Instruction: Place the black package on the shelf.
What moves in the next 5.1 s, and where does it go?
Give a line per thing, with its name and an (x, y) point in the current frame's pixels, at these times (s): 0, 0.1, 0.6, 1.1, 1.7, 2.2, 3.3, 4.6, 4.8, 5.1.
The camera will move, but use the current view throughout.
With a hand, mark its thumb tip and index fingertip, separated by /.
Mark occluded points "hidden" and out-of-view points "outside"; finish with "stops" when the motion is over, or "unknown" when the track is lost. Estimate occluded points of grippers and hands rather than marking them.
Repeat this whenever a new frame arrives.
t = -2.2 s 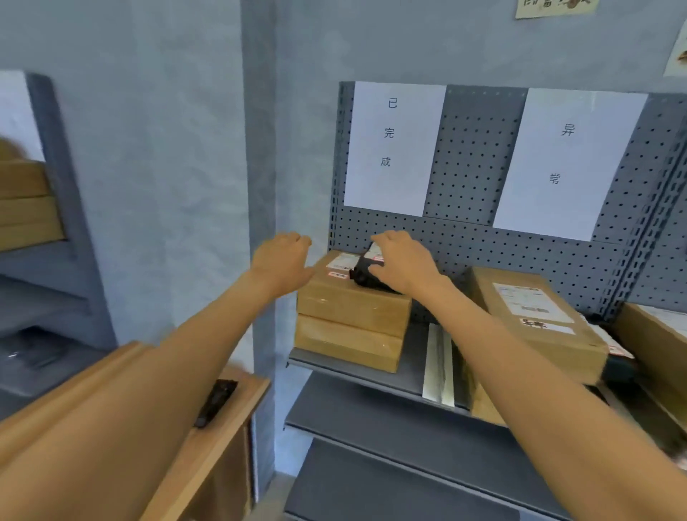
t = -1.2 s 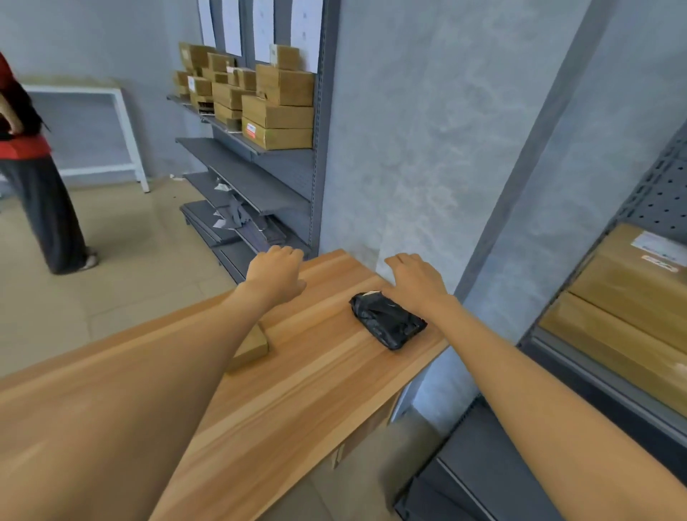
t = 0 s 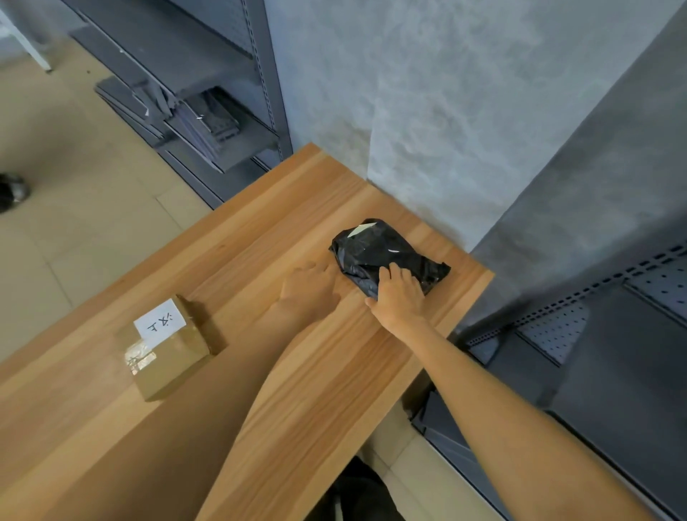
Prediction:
black plastic package with white label: (384, 258) (384, 258) (388, 259) (376, 260) (362, 299) (331, 163) (359, 137) outside hidden hidden
left hand: (339, 290)/(336, 259) (335, 290)/(332, 262) (321, 299)/(317, 276) (314, 266)/(314, 211) (317, 286)/(309, 276) (271, 184)/(262, 182) (236, 150)/(224, 126) unknown
right hand: (365, 294)/(385, 264) (361, 286)/(384, 249) (369, 271)/(381, 247) (378, 235)/(377, 246) (348, 248)/(345, 266) (400, 165)/(428, 163) (371, 127)/(385, 125) unknown

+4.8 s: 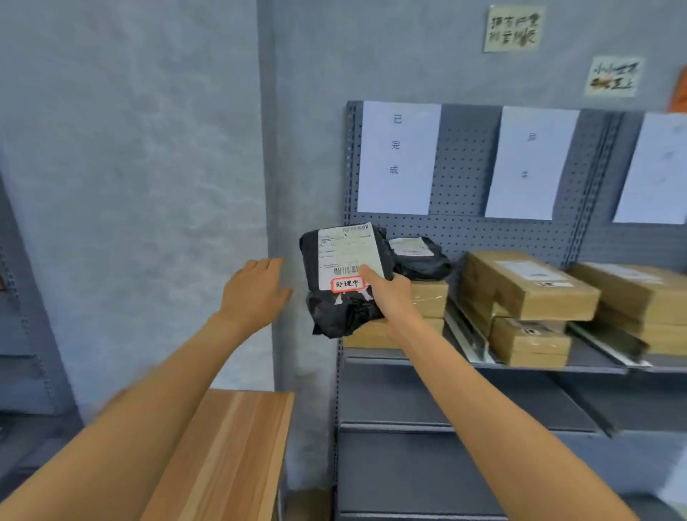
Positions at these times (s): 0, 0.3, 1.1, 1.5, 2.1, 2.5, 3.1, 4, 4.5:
black plastic package with white label: (346, 278) (474, 272) outside outside outside outside outside outside outside
left hand: (289, 284)/(279, 259) (403, 277)/(401, 249) outside outside outside outside outside stops
right hand: (359, 269)/(364, 274) (492, 261)/(497, 273) outside outside outside outside outside outside outside

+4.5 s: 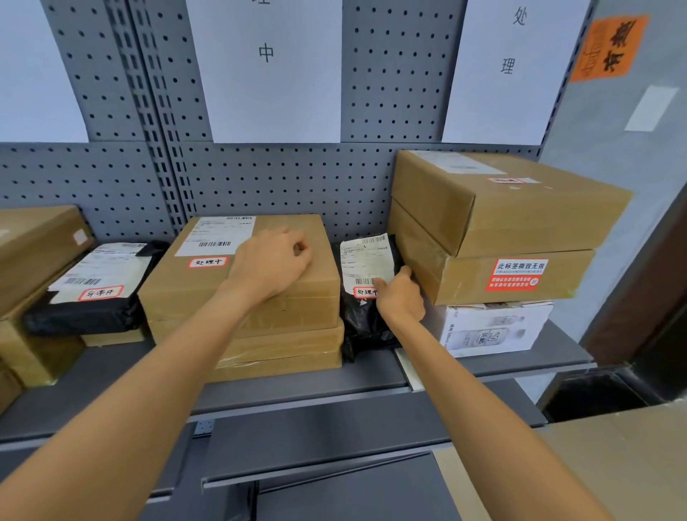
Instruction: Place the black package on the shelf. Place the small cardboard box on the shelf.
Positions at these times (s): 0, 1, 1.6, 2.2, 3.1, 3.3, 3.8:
left hand: (308, 244)/(304, 248) (307, 243)/(304, 244) (285, 221)/(285, 219) outside unknown
right hand: (381, 278)/(398, 277) (380, 275)/(393, 274) (376, 253)/(381, 248) outside unknown

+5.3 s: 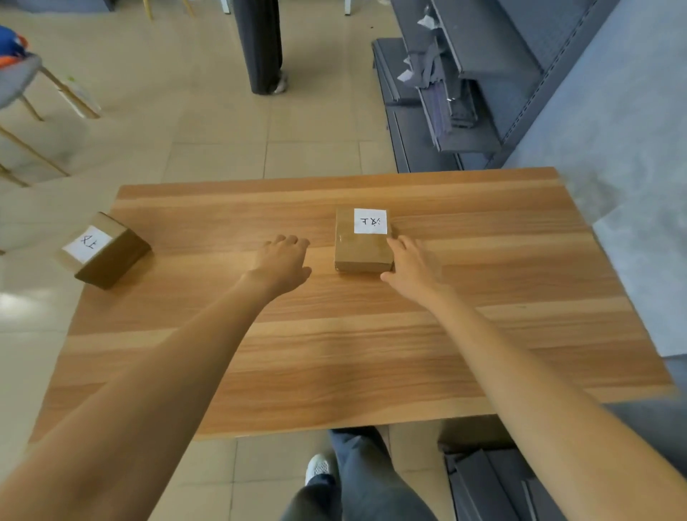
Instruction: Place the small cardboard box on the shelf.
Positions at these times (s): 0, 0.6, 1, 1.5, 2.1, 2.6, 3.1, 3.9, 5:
small flat cardboard box: (363, 240) (363, 240) (363, 240) (375, 201) (374, 149) (352, 165) (369, 151) (499, 92) hidden
left hand: (310, 264)/(306, 237) (321, 262)/(315, 243) (322, 262)/(318, 245) (319, 201)/(313, 179) (362, 125)/(347, 96) (364, 119)/(362, 122) (358, 81)/(350, 80) (422, 49)/(414, 43) unknown
right hand: (383, 271)/(390, 236) (359, 273)/(370, 229) (363, 266)/(364, 230) (382, 197)/(382, 196) (416, 121)/(396, 138) (382, 99)/(390, 71) (377, 117)/(398, 82) (538, 46)/(541, 78) unknown

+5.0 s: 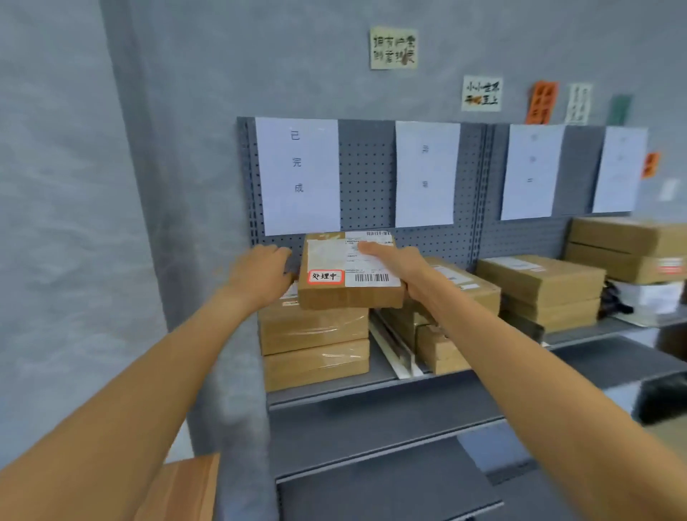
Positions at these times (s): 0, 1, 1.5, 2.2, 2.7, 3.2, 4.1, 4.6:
small flat cardboard box: (350, 270) outside outside (591, 237) (555, 245) (538, 250) stops
left hand: (293, 269)/(285, 264) (615, 248)/(603, 230) (590, 238)/(584, 226) (533, 243)/(524, 242) (518, 252)/(510, 257) (512, 258)/(506, 261) (511, 259)/(506, 261) (511, 256)/(500, 254)
right hand: (356, 245)/(371, 261) outside outside (595, 222)/(595, 232) (555, 230)/(553, 240) (536, 238)/(535, 247) (529, 243)/(532, 250) (534, 232)/(548, 235)

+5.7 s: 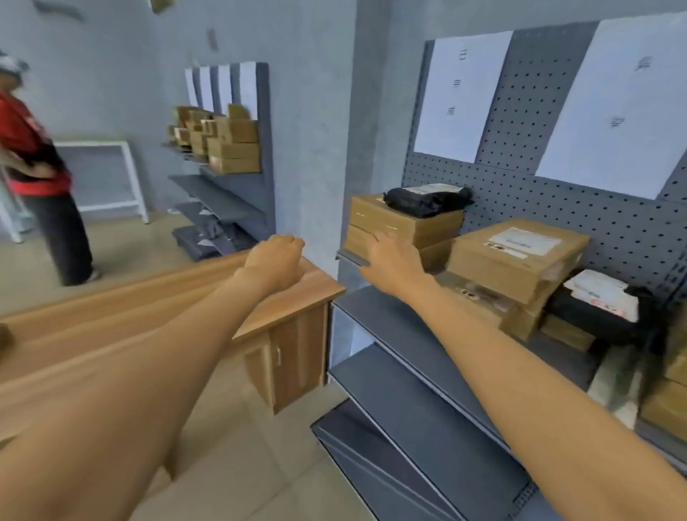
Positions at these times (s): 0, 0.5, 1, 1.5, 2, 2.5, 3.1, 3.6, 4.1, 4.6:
small chunky cardboard box: hidden outside outside outside outside outside outside outside outside (4, 265)
left hand: (300, 262)/(298, 245) (119, 300)/(111, 283) (16, 324)/outside outside outside outside outside outside outside outside
right hand: (363, 261)/(368, 243) (192, 278)/(193, 259) (101, 289)/(100, 268) (8, 310)/(8, 291) outside outside outside outside outside outside/(8, 267)

